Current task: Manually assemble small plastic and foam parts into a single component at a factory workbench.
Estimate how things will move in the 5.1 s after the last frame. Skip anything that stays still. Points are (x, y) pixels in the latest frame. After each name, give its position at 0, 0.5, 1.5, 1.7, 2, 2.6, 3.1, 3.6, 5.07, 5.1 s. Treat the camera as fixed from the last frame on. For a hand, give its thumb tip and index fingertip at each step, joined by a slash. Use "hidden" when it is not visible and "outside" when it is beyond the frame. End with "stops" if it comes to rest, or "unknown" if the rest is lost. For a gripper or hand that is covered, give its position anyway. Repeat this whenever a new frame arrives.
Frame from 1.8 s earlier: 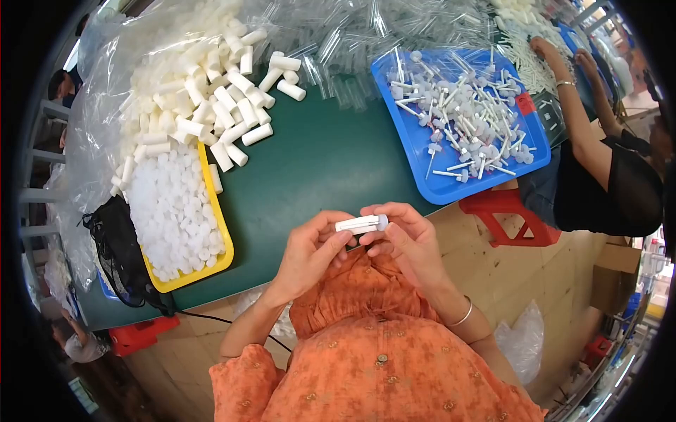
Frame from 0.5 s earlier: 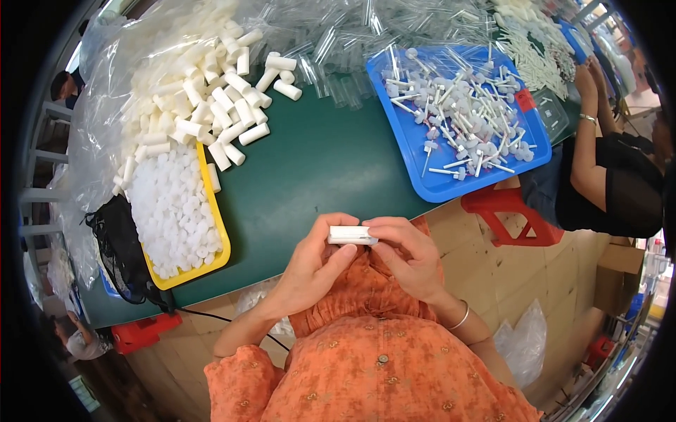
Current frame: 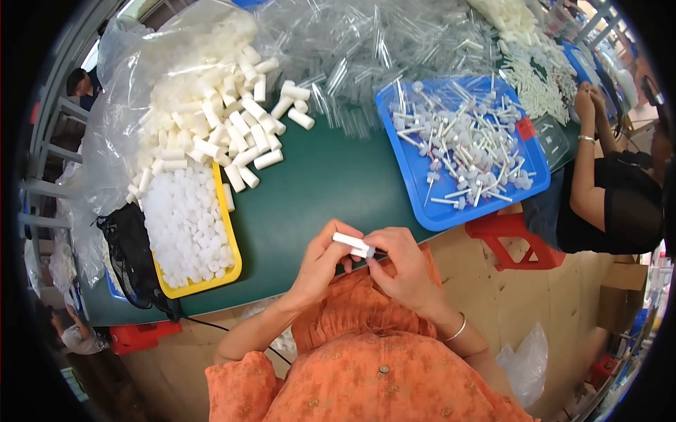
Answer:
white foam cylinder: (351, 243) (352, 241) (372, 252) (366, 257) (361, 267) (364, 282) (364, 289) (368, 301) (388, 279) (387, 278)
plastic cap with white stick: (368, 253) hidden hidden hidden hidden (374, 280) (376, 288) hidden (382, 263) (381, 262)
clear plastic tube: hidden hidden (347, 257) (346, 261) (345, 271) (359, 284) (361, 289) (367, 302) (388, 281) (388, 280)
left hand: (347, 244)/(355, 238) (329, 106)/(310, 113) (347, 261)/(360, 243) (349, 268)/(357, 251) (349, 279)/(354, 266) (360, 281)/(367, 279) (368, 292)/(368, 285) (382, 304)/(374, 290) (374, 266)/(389, 268) (373, 267)/(388, 269)
right hand: (370, 260)/(368, 241) (363, 248)/(363, 241) (386, 256)/(375, 241) (380, 261)/(369, 253) (372, 272)/(367, 263) (380, 280)/(374, 272) (380, 291)/(376, 286) (381, 296)/(373, 288) (393, 265)/(383, 283) (393, 265)/(384, 284)

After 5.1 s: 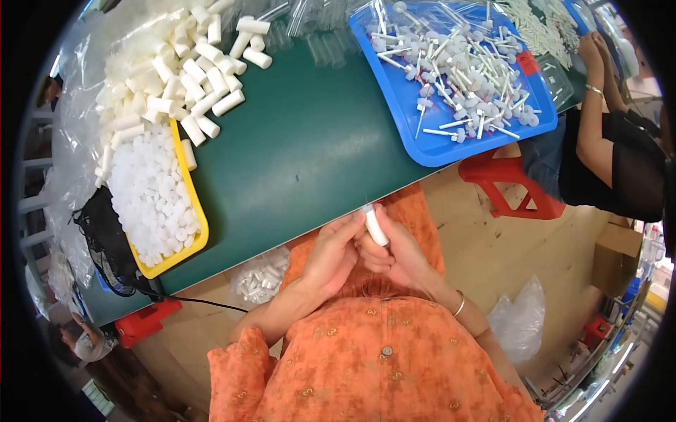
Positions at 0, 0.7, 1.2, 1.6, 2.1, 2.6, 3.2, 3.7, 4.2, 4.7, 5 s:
white foam cylinder: (376, 228) (365, 254) (304, 268) hidden hidden hidden hidden hidden hidden hidden hidden
plastic cap with white stick: (368, 209) (361, 230) (309, 251) hidden hidden hidden hidden hidden hidden hidden hidden
clear plastic tube: (377, 230) (365, 257) (304, 271) hidden hidden hidden hidden hidden hidden hidden hidden
white foam cylinder: hidden hidden hidden hidden hidden (264, 78) (345, 198) (344, 199) (339, 204) (340, 174) (333, 185)
plastic cap with white stick: hidden hidden hidden hidden (473, 116) (484, 141) (368, 194) (371, 198) (359, 218) (359, 185) hidden
left hand: (359, 216)/(377, 216) (351, 229)/(375, 234) (304, 255)/(315, 244) (263, 281)/(254, 273) (261, 46)/(265, 42) (261, 89)/(261, 77) (334, 215)/(337, 193) (328, 210)/(337, 196) (333, 216)/(347, 199) (340, 184)/(350, 161) (308, 43)/(298, 44)
right hand: (382, 212)/(372, 235) (368, 267)/(368, 227) (356, 281)/(343, 221) (459, 126)/(462, 113) (472, 130)/(477, 112) (490, 145)/(488, 124) (379, 190)/(368, 179) (376, 201)/(370, 186) (361, 230)/(364, 214) (355, 187)/(353, 172) (347, 192)/(339, 183)

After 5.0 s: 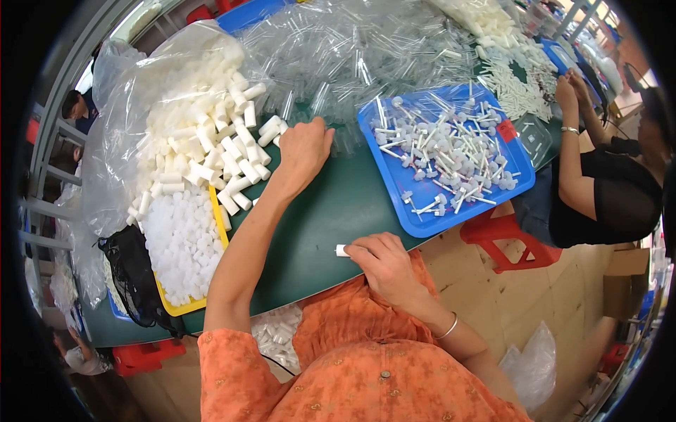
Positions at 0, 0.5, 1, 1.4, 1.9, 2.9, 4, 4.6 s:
white foam cylinder: (346, 251) (386, 245) (358, 267) (358, 283) (370, 313) (379, 286) (377, 311) hidden
plastic cap with white stick: hidden hidden hidden (365, 284) (376, 306) (373, 273) (378, 294) hidden
clear plastic tube: hidden (353, 247) (343, 269) (354, 285) (368, 316) (379, 288) (377, 313) hidden
left hand: (326, 130)/(318, 130) (351, 252)/(356, 238) (355, 281)/(357, 261) (353, 278)/(359, 280) (367, 309)/(370, 313) (367, 274)/(380, 269) (377, 299)/(388, 301) (286, 337)/(283, 327)
right hand: (358, 257)/(351, 250) (394, 249)/(386, 236) (373, 267)/(362, 257) (370, 288)/(366, 278) (380, 314)/(378, 303) (385, 270)/(378, 293) (375, 323)/(379, 288) (456, 199)/(449, 187)

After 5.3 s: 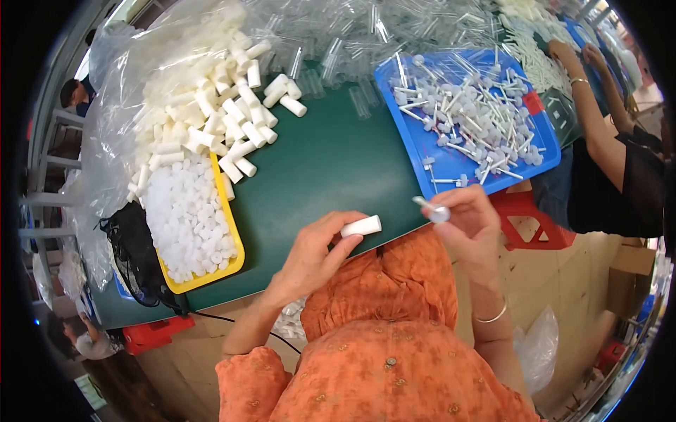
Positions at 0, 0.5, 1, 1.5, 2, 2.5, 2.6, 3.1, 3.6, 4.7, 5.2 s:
white foam cylinder: (361, 227) (369, 237) (361, 234) (377, 220) (410, 224) (380, 250) (377, 255) (366, 265) (371, 284) (397, 261) (384, 276)
plastic cap with white stick: (435, 212) (389, 239) (377, 243) hidden hidden hidden hidden (378, 262) (375, 280) (389, 246) (379, 256)
clear plastic tube: (360, 102) (360, 102) (360, 102) (360, 102) (358, 217) (359, 251) (358, 257) (361, 266) (369, 286) (398, 263) (384, 278)
left hand: (354, 236)/(362, 217) (357, 242)/(365, 233) (354, 240)/(367, 228) (353, 178)/(369, 151) (358, 215)/(359, 198) (360, 264)/(370, 242) (359, 267)/(367, 246) (362, 268)/(370, 259) (367, 284)/(365, 283) (380, 247)/(394, 244) (371, 255)/(385, 253)
right hand: (437, 224)/(445, 203) (395, 248)/(393, 227) (386, 249)/(382, 235) (386, 232)/(387, 218) (421, 231)/(413, 215) (396, 254)/(384, 242) (394, 258)/(382, 246) (381, 272)/(371, 257) (379, 283)/(374, 279) (403, 248)/(387, 268) (394, 288)/(402, 261)

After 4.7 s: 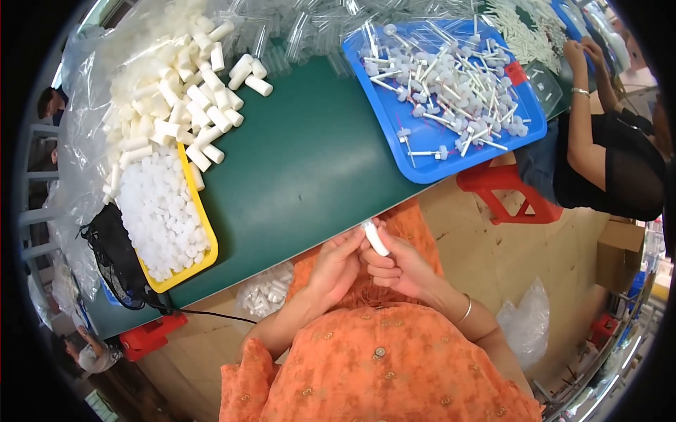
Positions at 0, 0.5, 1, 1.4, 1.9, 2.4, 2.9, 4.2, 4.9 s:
white foam cylinder: (376, 239) (363, 256) (371, 266) (306, 287) hidden hidden hidden hidden hidden
plastic cap with white stick: (368, 224) (356, 236) (368, 245) (314, 273) hidden hidden hidden hidden hidden
clear plastic tube: (377, 242) (363, 258) (371, 269) (305, 290) hidden hidden hidden hidden hidden
white foam cylinder: hidden hidden hidden hidden hidden hidden (280, 145) (347, 215) (337, 217)
plastic cap with white stick: (437, 153) (437, 153) (437, 153) (437, 153) (448, 143) (476, 171) (423, 205) (366, 217) hidden
left hand: (358, 225)/(372, 221) (347, 234)/(364, 231) (369, 259)/(383, 257) (307, 285)/(318, 271) (220, 188)/(225, 176) (217, 142)/(229, 125) (274, 161)/(276, 144) (343, 230)/(347, 189) (287, 32)/(279, 30)
right hand: (383, 225)/(367, 247) (375, 269)/(382, 239) (374, 279)/(376, 244) (419, 214)/(417, 193) (455, 151)/(458, 138) (475, 180)/(477, 156) (431, 202)/(420, 192) (362, 216)/(373, 207) (345, 227)/(345, 212)

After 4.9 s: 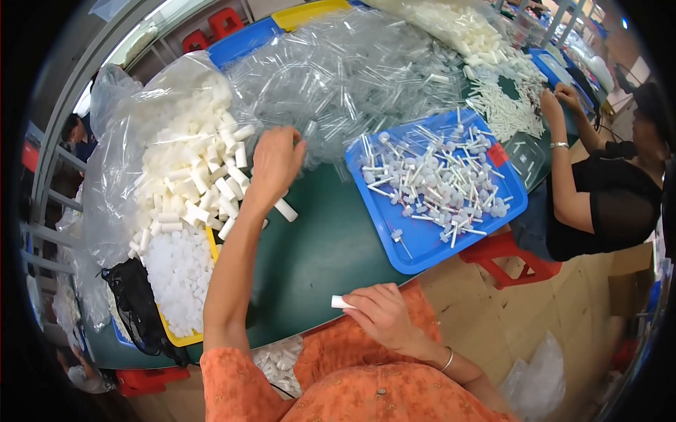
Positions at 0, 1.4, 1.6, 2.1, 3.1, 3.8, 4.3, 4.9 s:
white foam cylinder: (343, 302) (368, 312) (353, 323) (359, 328) (378, 316) (368, 336) (372, 338) hidden
plastic cap with white stick: hidden (384, 309) (362, 324) (362, 328) (368, 306) (362, 323) (369, 324) hidden
clear plastic tube: hidden (363, 314) (350, 324) (357, 331) (379, 318) (368, 337) (372, 340) hidden
left hand: (301, 143)/(294, 140) (351, 326)/(358, 312) (353, 330)/(362, 318) (358, 332)/(363, 326) (359, 308)/(373, 307) (355, 321)/(372, 318) (364, 321)/(379, 326) (281, 371)/(274, 360)
right hand: (350, 309)/(349, 298) (380, 319)/(375, 303) (366, 326)/(362, 316) (363, 334)/(365, 329) (383, 305)/(371, 319) (377, 353)/(374, 318) (371, 350)/(371, 316) (468, 220)/(465, 211)

